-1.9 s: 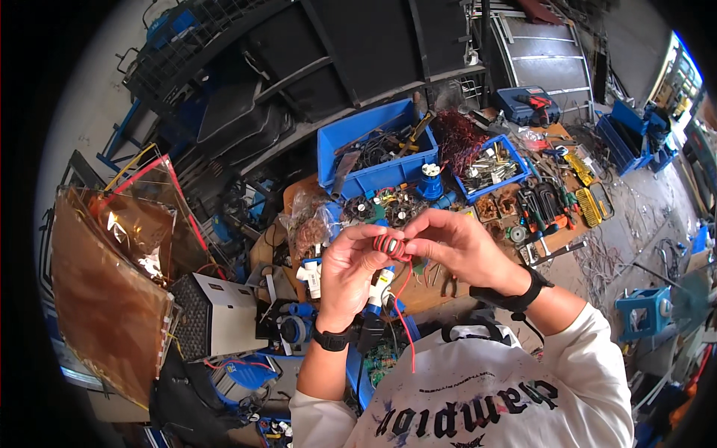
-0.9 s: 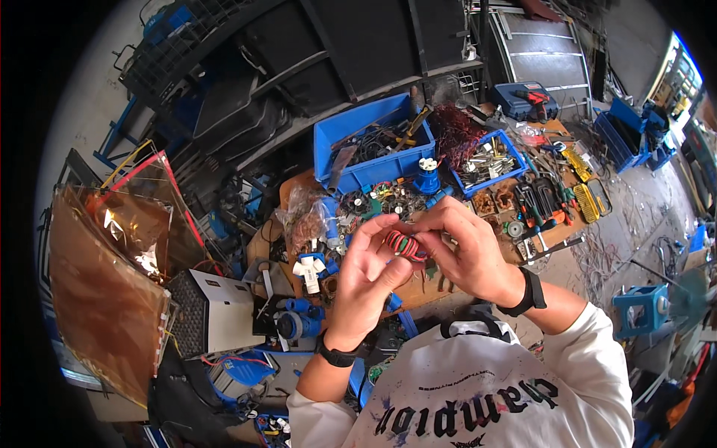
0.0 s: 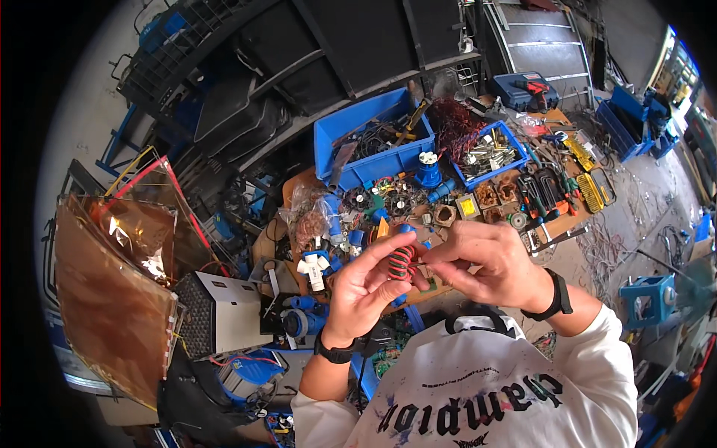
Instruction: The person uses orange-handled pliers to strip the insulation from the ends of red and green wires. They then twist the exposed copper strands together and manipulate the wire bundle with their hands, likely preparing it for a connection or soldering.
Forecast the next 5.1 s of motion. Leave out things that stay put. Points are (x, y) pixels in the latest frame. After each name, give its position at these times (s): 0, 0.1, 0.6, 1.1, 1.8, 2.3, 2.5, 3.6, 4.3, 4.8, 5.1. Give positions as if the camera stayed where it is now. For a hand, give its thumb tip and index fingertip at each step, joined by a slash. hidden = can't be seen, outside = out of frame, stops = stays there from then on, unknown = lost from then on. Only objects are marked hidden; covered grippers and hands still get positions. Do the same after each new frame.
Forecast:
green toroid coil wound with red and black wire: (401, 263) (411, 263) (400, 259) (410, 270) (418, 270) (449, 266) (462, 261) (559, 194) (584, 167) (573, 171) (572, 175)
left hand: (409, 287)/(409, 232) (426, 289)/(418, 234) (416, 278)/(397, 235) (424, 293)/(407, 247) (430, 295)/(415, 250) (449, 279)/(443, 246) (468, 281)/(456, 244) (543, 208)/(535, 200) (487, 183)/(505, 185) (543, 188)/(537, 147) (562, 201)/(567, 175)
right hand: (438, 268)/(437, 263) (433, 269)/(434, 264) (451, 259)/(450, 255) (446, 272)/(440, 267) (439, 277)/(439, 272) (450, 280)/(445, 253) (461, 277)/(456, 248) (564, 210)/(544, 180) (604, 167)/(569, 154) (585, 172)/(561, 161) (578, 180)/(566, 163)

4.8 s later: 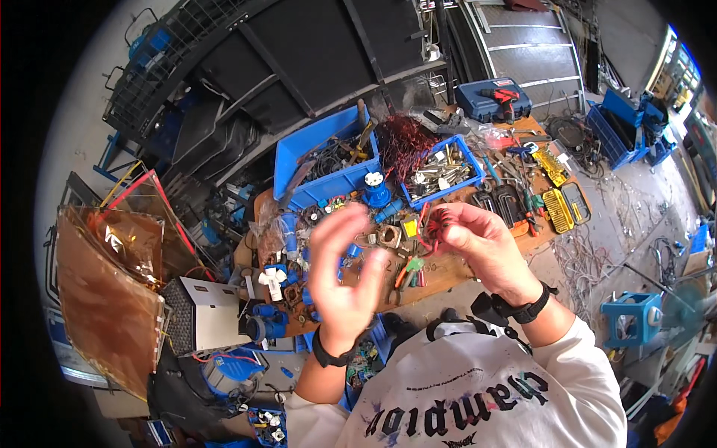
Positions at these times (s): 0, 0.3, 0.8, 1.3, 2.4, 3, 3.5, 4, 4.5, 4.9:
green toroid coil wound with red and black wire: (440, 225) (436, 231) (432, 229) (415, 248) (404, 266) (404, 259) (401, 261) (391, 263) (381, 263) (398, 267)
left hand: (383, 251)/(358, 214) (425, 259)/(421, 234) (428, 254)/(415, 249) (427, 269)/(415, 222) (418, 281)/(410, 244) (418, 280)/(406, 234) (413, 281)/(408, 233) (394, 286)/(393, 236) (389, 282)/(382, 237) (400, 282)/(399, 245)
right hand: (450, 229)/(432, 211) (435, 240)/(434, 215) (430, 243)/(432, 211) (417, 268)/(423, 232) (435, 268)/(429, 258) (436, 257)/(439, 248) (441, 258)/(438, 254) (453, 259)/(457, 252) (450, 255)/(443, 246) (434, 269)/(428, 261)

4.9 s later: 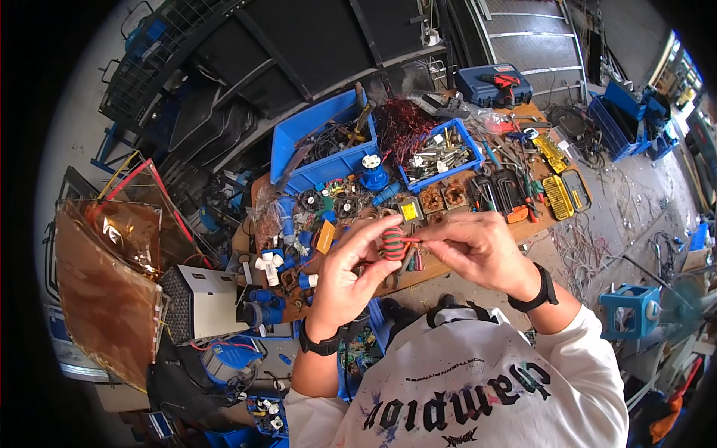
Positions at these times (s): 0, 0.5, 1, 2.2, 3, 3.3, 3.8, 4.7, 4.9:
green toroid coil wound with red and black wire: (393, 244) (384, 234) (413, 243) (441, 248) (434, 232) (448, 214) (426, 220) (422, 235) (412, 240)
left hand: (396, 260)/(395, 221) (393, 252)/(380, 207) (421, 265)/(410, 222) (403, 304)/(374, 296) (301, 218)/(318, 249) (291, 211)/(307, 231) (380, 242)/(370, 219) (426, 264)/(399, 207) (415, 260)/(403, 212)
right hand: (431, 246)/(425, 238) (440, 234)/(436, 230) (430, 238)/(435, 231) (440, 269)/(426, 230) (438, 249)/(421, 215) (455, 228)/(431, 192) (424, 244)/(422, 204) (418, 263)/(418, 214) (411, 265)/(416, 220)

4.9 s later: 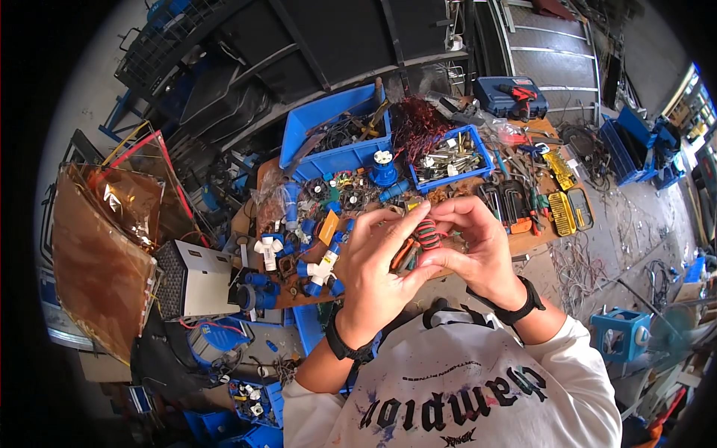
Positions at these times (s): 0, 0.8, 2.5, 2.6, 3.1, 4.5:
green toroid coil wound with red and black wire: (427, 234) (409, 231) (404, 256) (406, 247) (414, 235) (390, 235)
left hand: (426, 255)/(422, 205) (420, 253)/(414, 210) (410, 278)/(404, 226) (419, 267)/(407, 220) (424, 252)/(402, 244) (406, 256)/(396, 215)
right hand: (424, 258)/(433, 215) (439, 238)/(428, 213) (420, 260)/(422, 256) (425, 249)/(427, 239) (427, 237)/(430, 230) (432, 239)/(432, 227)

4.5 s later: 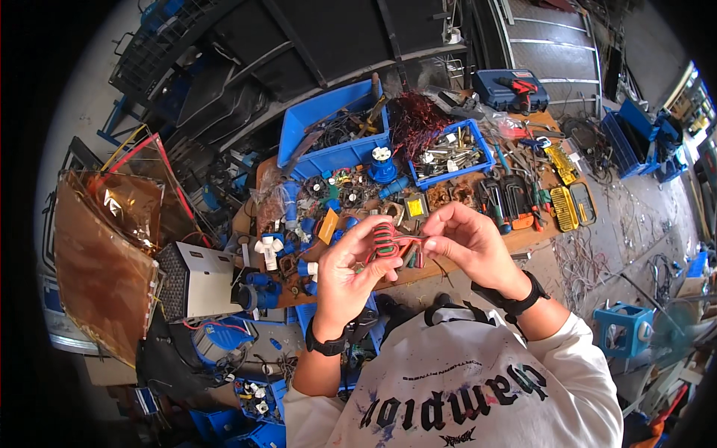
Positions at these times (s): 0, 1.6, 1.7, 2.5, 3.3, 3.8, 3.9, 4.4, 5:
green toroid coil wound with red and black wire: (385, 240) (429, 229) (429, 228) (448, 228) (439, 240) (436, 232) (430, 236) (412, 241) (407, 246)
left hand: (402, 261)/(392, 219) (372, 234)/(370, 214) (356, 226)/(355, 214) (292, 231)/(315, 236) (378, 214)/(387, 214) (408, 254)/(394, 222) (431, 263)/(422, 217) (427, 260)/(413, 221) (421, 265)/(402, 228)
right hand: (428, 243)/(429, 231) (422, 250)/(416, 213) (424, 248)/(418, 213) (442, 246)/(434, 212) (451, 253)/(422, 231) (433, 243)/(428, 214) (425, 253)/(421, 220) (437, 248)/(424, 221) (434, 250)/(432, 241)

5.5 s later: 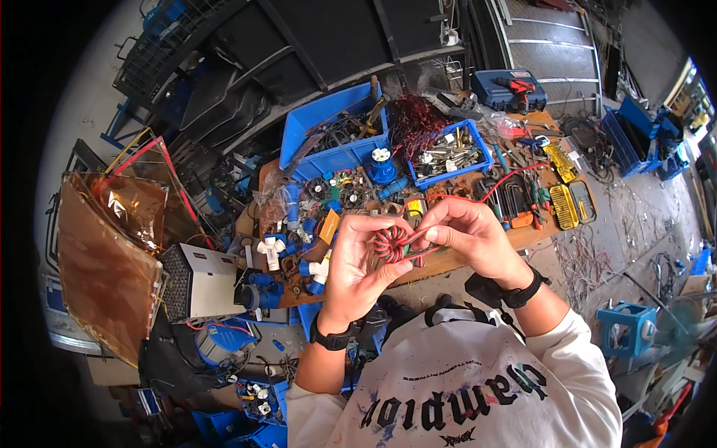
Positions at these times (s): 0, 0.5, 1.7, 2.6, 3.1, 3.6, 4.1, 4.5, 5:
green toroid coil wound with red and black wire: (392, 243) (385, 244) (335, 248) (264, 249) (257, 241) (257, 248) (273, 264) (275, 261) (257, 255)
left hand: (414, 265)/(389, 225) (404, 270)/(385, 225) (343, 256)/(337, 238) (270, 260)/(262, 237) (259, 258)/(259, 228) (267, 265)/(257, 236) (282, 277)/(273, 248) (288, 275)/(276, 247) (267, 272)/(258, 241)
right hand: (429, 233)/(422, 231) (427, 229)/(419, 228) (382, 249)/(385, 252) (318, 241)/(325, 244) (312, 233)/(316, 230) (292, 265)/(289, 257) (287, 276)/(287, 268) (286, 271)/(289, 257) (293, 267)/(299, 264)

